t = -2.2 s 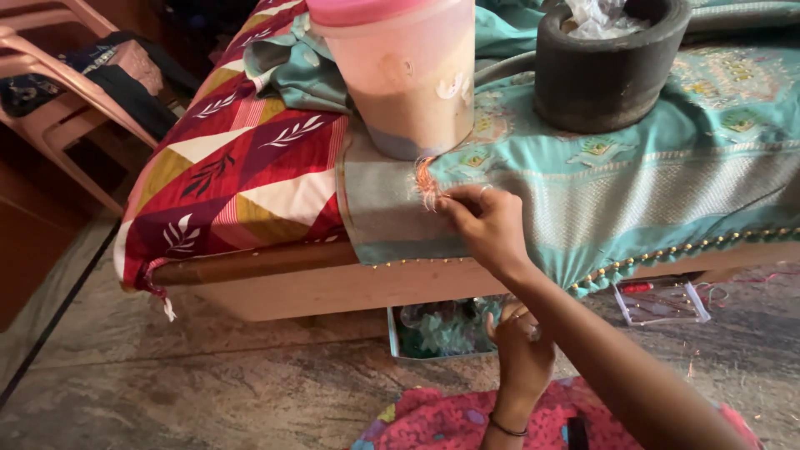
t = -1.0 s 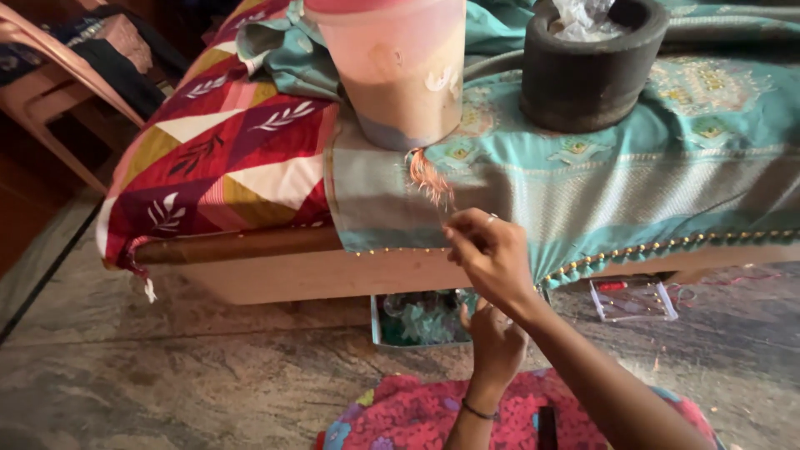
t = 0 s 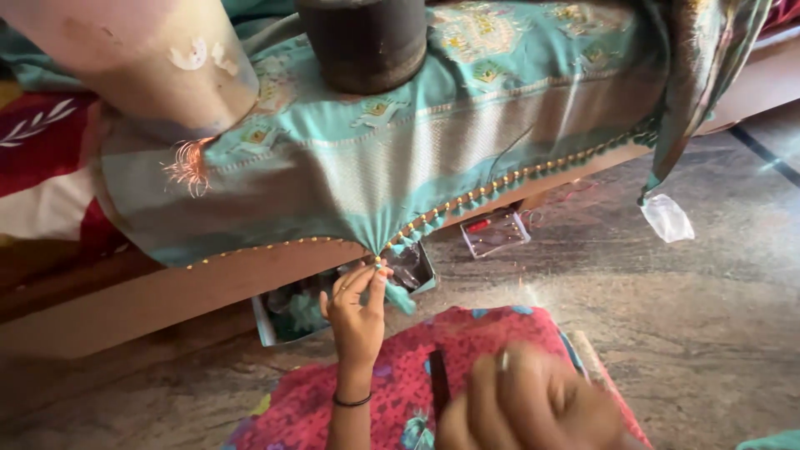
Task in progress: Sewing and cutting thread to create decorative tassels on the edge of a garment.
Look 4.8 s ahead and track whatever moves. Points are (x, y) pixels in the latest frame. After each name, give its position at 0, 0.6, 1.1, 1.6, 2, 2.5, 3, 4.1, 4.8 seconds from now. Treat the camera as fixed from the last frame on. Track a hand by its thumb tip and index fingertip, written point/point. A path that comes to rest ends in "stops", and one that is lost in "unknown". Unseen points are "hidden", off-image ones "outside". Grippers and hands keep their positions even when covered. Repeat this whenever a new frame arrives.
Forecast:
teal thread bundle with needle: (398, 296) (387, 299) (391, 292) (392, 306) (390, 305) (388, 304) hidden (373, 306) (385, 308)
thin copper thread strand: hidden hidden (398, 271) (391, 273) (385, 275) (379, 276) hidden (374, 284) (373, 280)
left hand: (382, 274)/(389, 274) (381, 272)/(389, 276) (383, 269)/(393, 266) (382, 278)/(391, 276) (377, 282)/(377, 279) (374, 283)/(386, 282) (371, 283)/(371, 281) (367, 289)/(368, 287) (369, 287)/(378, 286)
right hand: (577, 436)/(571, 442) (584, 417)/(567, 409) (413, 282)/(413, 281) (395, 267)/(396, 262) (348, 260)/(352, 257) (387, 284)/(378, 275) (351, 266)/(357, 260) (401, 286)/(377, 279) (386, 283)/(378, 274)

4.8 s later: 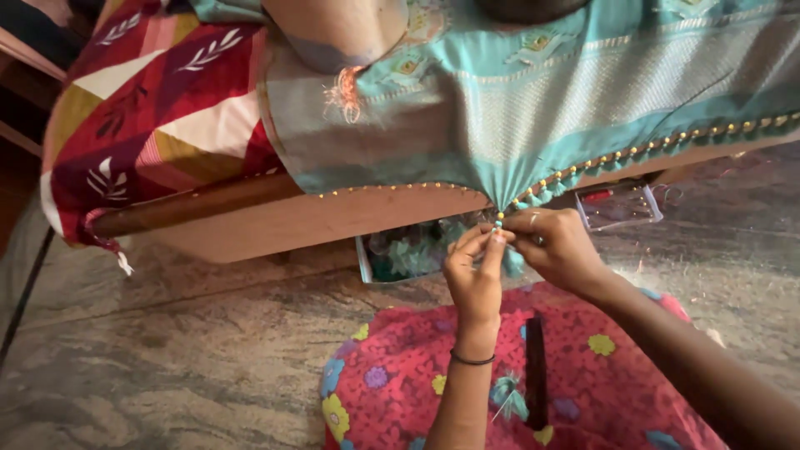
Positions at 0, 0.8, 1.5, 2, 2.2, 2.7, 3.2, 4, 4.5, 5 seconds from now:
teal saree with beaded edge: (544, 100) (540, 100) (542, 106) (541, 106) (542, 105) (541, 104) (543, 102) (544, 102) (552, 100) (565, 98)
teal thread bundle with needle: (512, 260) (528, 249) (520, 247) (509, 264) (517, 251) (514, 256) (527, 248) (535, 245) stops
thin copper thread strand: (502, 230) (514, 216) (510, 219) (514, 221) (510, 218) (507, 220) (527, 219) (517, 207) (515, 205) (541, 202)
left hand: (500, 236)/(508, 236) (515, 224)/(514, 232) (503, 226)/(504, 213) (512, 226)/(508, 222) (510, 227)/(503, 222) (498, 216)/(500, 216) (521, 224)/(524, 221) (508, 215)/(505, 213) (498, 210)/(495, 212) (529, 195)/(533, 219)
right hand: (515, 236)/(508, 225) (526, 215)/(524, 215) (528, 215)/(519, 216) (524, 225)/(521, 217) (522, 227)/(517, 213) (532, 229)/(531, 228) (535, 221)/(536, 218) (532, 219)/(532, 209) (543, 210)/(544, 206) (552, 196)/(551, 197)

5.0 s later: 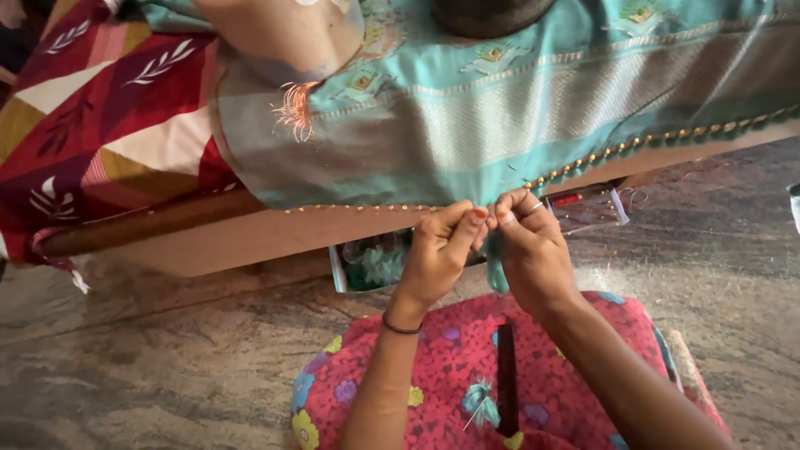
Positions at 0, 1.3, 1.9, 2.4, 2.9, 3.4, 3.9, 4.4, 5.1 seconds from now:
teal saree with beaded edge: (512, 112) (531, 116) (514, 119) (521, 119) (513, 110) (511, 127) (518, 121) stops
black-handled scissors: hidden hidden (570, 332) (566, 325) (577, 317) (619, 307) (597, 268) (585, 271) (614, 294)
teal thread bundle with needle: (496, 269) (496, 269) (496, 269) (496, 269) (496, 269) (487, 260) (483, 286) (487, 301) (485, 301)
thin copper thread strand: (491, 216) (474, 232) (458, 235) (458, 237) hidden hidden hidden hidden hidden
left hand: (478, 210)/(484, 234) (463, 242)/(463, 242) (447, 243)/(455, 248) (451, 243)/(457, 248) (439, 217)/(423, 203) (478, 238)/(487, 237) (476, 253)/(488, 255) (477, 256)/(489, 260) (468, 258)/(473, 257)

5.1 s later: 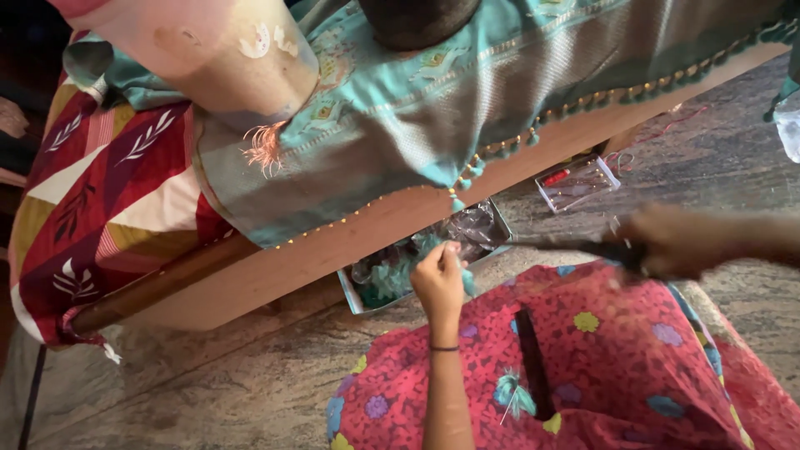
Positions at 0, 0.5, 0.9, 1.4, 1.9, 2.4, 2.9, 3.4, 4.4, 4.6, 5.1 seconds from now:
black-handled scissors: (581, 247) outside outside hidden hidden hidden hidden hidden hidden hidden hidden
teal thread bundle with needle: (468, 280) (465, 278) (469, 280) (567, 297) (542, 303) (517, 297) (461, 276) (405, 255) stops
left hand: (450, 244)/(457, 243) (447, 257)/(459, 252) (432, 257)/(442, 254) (413, 246)/(412, 248) (440, 202)/(443, 192) (435, 226)/(435, 225) (438, 235)/(440, 237) stops
right hand: (611, 294)/(627, 266) (619, 409)/(610, 393) (496, 309)/(504, 313) (639, 333)/(633, 320) (593, 326)/(586, 319) (515, 268)/(504, 257) (451, 226)/(449, 223) stops

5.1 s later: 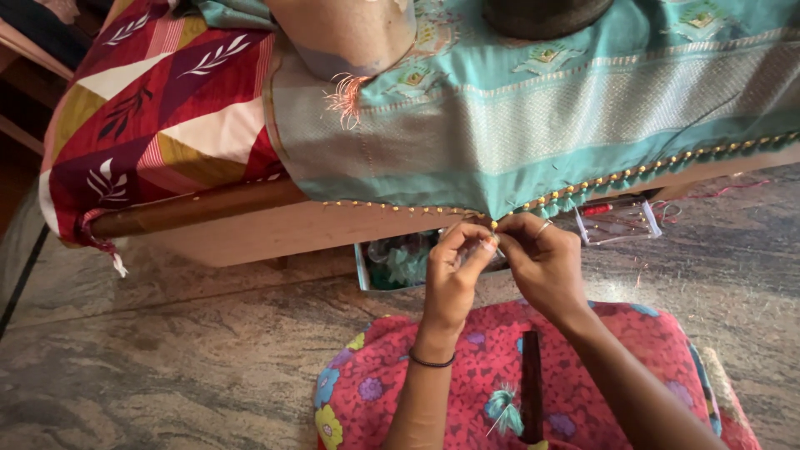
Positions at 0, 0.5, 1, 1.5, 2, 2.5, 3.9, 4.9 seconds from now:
teal thread bundle with needle: (501, 256) (505, 286) (498, 308) (499, 279) (514, 288) (518, 278) (527, 191) (501, 268)
left hand: (490, 242)/(492, 241) (497, 247)/(489, 243) (498, 255)/(507, 246) (487, 230)/(501, 232) (498, 234)/(517, 232) (504, 227)/(520, 234) (504, 256)/(492, 208) (494, 257)/(478, 261)
right hand: (499, 235)/(497, 231) (501, 247)/(497, 241) (506, 240)/(506, 233) (505, 242)/(501, 231) (522, 223)/(519, 214) (520, 206)/(520, 199) (586, 75)/(595, 62) (519, 247)/(507, 240)

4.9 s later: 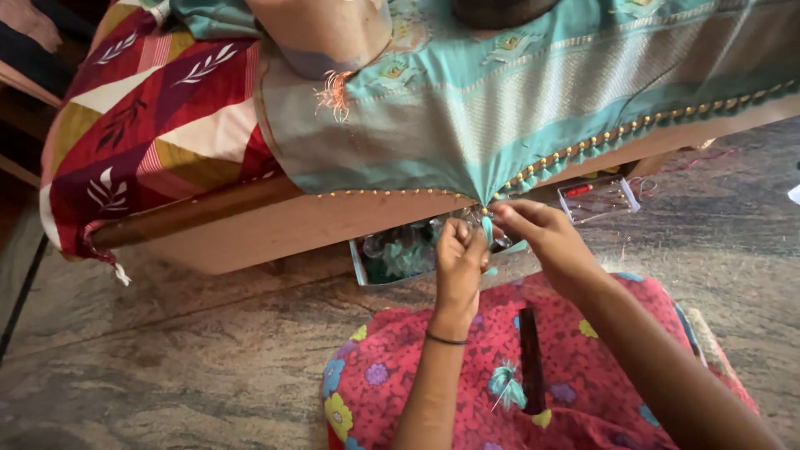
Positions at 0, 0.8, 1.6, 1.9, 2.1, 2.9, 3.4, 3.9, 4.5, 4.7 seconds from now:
dark brown comb: (531, 360) (531, 360) (531, 360) (531, 360) (531, 360) (541, 356) (568, 254) (526, 231) (565, 223) (568, 230)
teal thread bundle with needle: (490, 238) (507, 245) (489, 229) (501, 267) (506, 235) (501, 221) (488, 234) (486, 244) (479, 230) (480, 221)
left hand: (482, 228)/(468, 233) (484, 205)/(503, 208) (482, 220)/(498, 223) (484, 225)/(495, 224) (469, 212)/(469, 202) (491, 207)/(509, 206) (478, 201)/(496, 202) (474, 205)/(489, 208) (476, 206)/(476, 198) (476, 208)/(489, 206)
right hand: (504, 215)/(492, 212) (515, 236)/(492, 247) (506, 261)/(494, 251) (489, 207)/(475, 216) (501, 208)/(490, 218) (529, 315)/(546, 305) (557, 266)/(560, 262) (535, 232)/(513, 222) (510, 200)/(493, 207) (512, 223)/(497, 224)

